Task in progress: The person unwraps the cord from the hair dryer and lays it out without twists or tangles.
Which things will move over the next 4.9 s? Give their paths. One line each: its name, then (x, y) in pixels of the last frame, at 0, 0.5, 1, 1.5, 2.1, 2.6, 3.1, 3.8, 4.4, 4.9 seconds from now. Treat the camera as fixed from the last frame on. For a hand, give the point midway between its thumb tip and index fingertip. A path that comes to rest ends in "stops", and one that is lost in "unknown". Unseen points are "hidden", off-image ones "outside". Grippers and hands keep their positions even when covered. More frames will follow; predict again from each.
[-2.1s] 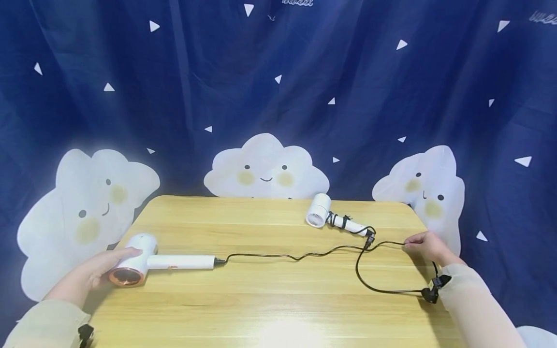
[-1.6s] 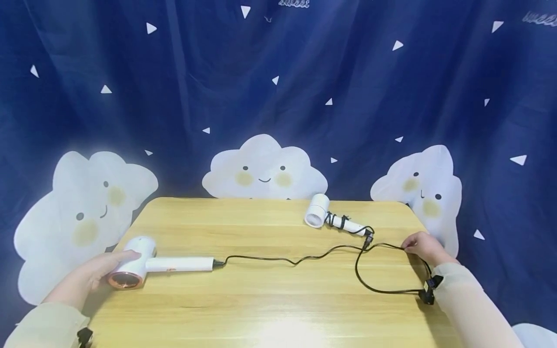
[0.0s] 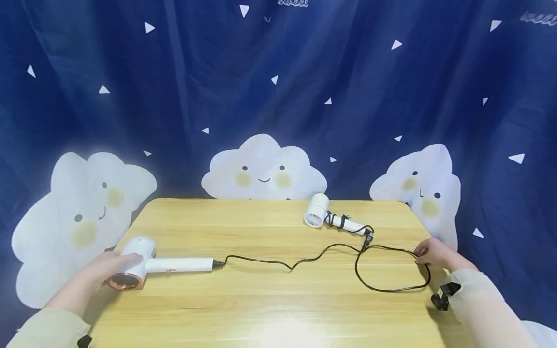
right hand: (416, 261) (423, 249) (426, 214) (425, 189) (428, 176) (425, 216) (418, 251) (404, 265) (396, 265) (392, 250)

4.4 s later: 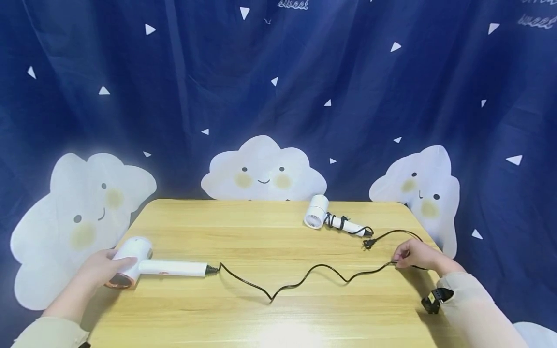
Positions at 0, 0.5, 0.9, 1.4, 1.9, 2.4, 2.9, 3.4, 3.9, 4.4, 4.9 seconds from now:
right hand: (396, 266) (391, 251) (385, 241) (379, 243) (380, 237) (381, 221) (379, 221) (376, 224) (380, 231) (379, 249) (380, 262)

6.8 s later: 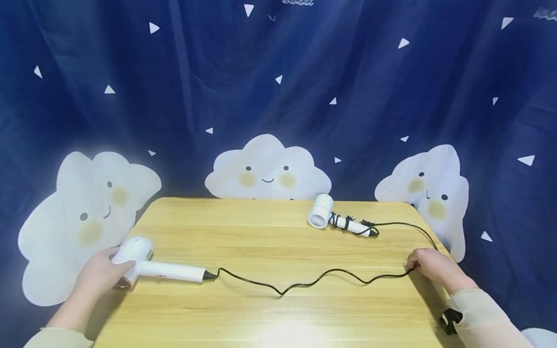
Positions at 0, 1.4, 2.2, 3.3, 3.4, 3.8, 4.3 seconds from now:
left hand: (120, 257) (147, 239) (209, 231) (265, 218) (269, 218) (281, 217) (291, 213)
right hand: (417, 271) (412, 263) (384, 243) (359, 224) (357, 223) (351, 221) (344, 221)

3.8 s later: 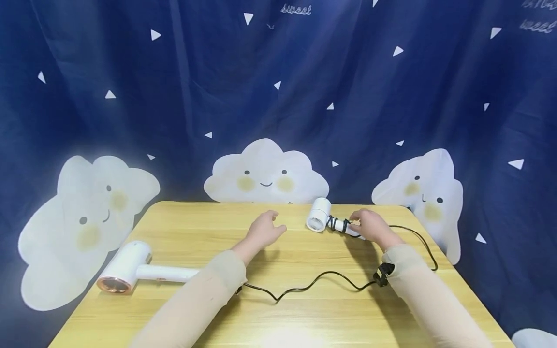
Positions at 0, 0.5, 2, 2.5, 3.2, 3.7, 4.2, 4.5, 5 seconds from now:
small white hair dryer with black cord: (328, 220) (328, 220) (328, 221) (328, 221) (328, 222) (324, 225) (321, 227) (318, 230) (315, 230)
left hand: (279, 220) (290, 216) (304, 206) (306, 212) (308, 221) (309, 224) (306, 225) stops
right hand: (349, 224) (342, 224) (338, 224) (338, 228) (337, 232) (334, 236) (332, 238) stops

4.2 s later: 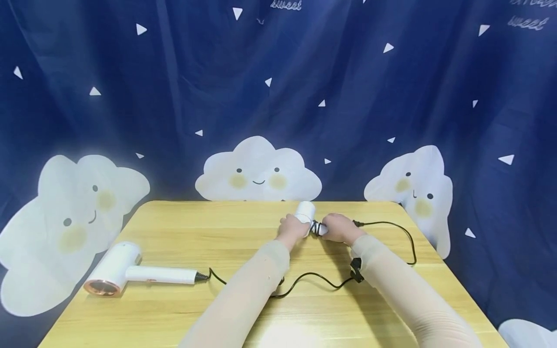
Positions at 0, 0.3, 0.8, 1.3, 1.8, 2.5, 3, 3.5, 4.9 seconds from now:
small white hair dryer with black cord: (313, 225) (310, 228) (308, 229) (303, 225) (297, 223) (287, 222) (280, 223) (276, 223) (269, 229)
left hand: (299, 224) (299, 227) (297, 227) (295, 224) (291, 223) (283, 220) (274, 223) (267, 225) (261, 233)
right hand: (324, 236) (323, 238) (322, 237) (320, 233) (315, 231) (305, 230) (297, 232) (293, 232) (286, 238)

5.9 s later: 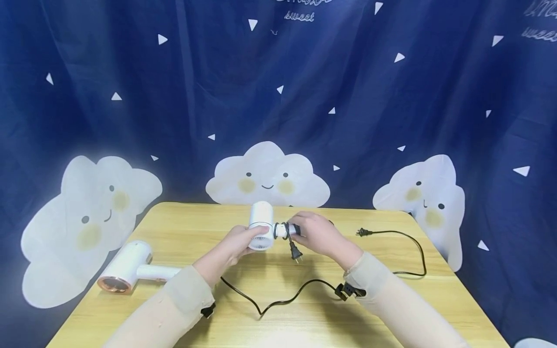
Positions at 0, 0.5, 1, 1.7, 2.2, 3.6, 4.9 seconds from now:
small white hair dryer with black cord: (273, 229) (271, 229) (269, 230) (266, 230) (266, 231) (266, 233) (261, 232)
left hand: (264, 233) (261, 233) (260, 233) (258, 234) (258, 235) (256, 236) (248, 235)
right hand: (288, 233) (285, 233) (281, 235) (282, 234) (280, 233) (277, 218) (286, 221)

